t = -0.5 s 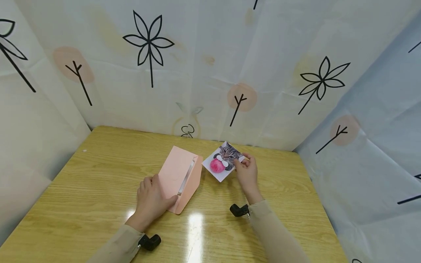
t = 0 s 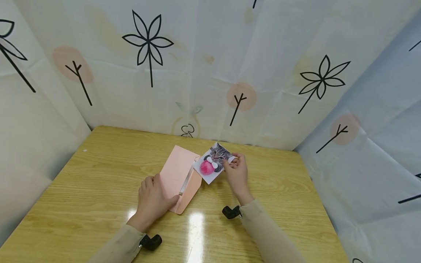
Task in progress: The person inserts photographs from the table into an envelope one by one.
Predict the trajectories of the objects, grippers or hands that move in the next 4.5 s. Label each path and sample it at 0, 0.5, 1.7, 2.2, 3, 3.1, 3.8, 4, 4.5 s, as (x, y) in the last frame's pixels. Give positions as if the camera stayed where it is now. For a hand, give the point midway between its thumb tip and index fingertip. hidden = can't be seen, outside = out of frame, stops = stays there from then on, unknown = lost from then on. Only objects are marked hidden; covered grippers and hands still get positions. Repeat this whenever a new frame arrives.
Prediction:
cat photograph: (213, 163) (206, 169) (198, 180) (196, 180) stops
right hand: (227, 158) (218, 161) (206, 168) (205, 171) (202, 171) (201, 174) (199, 174) stops

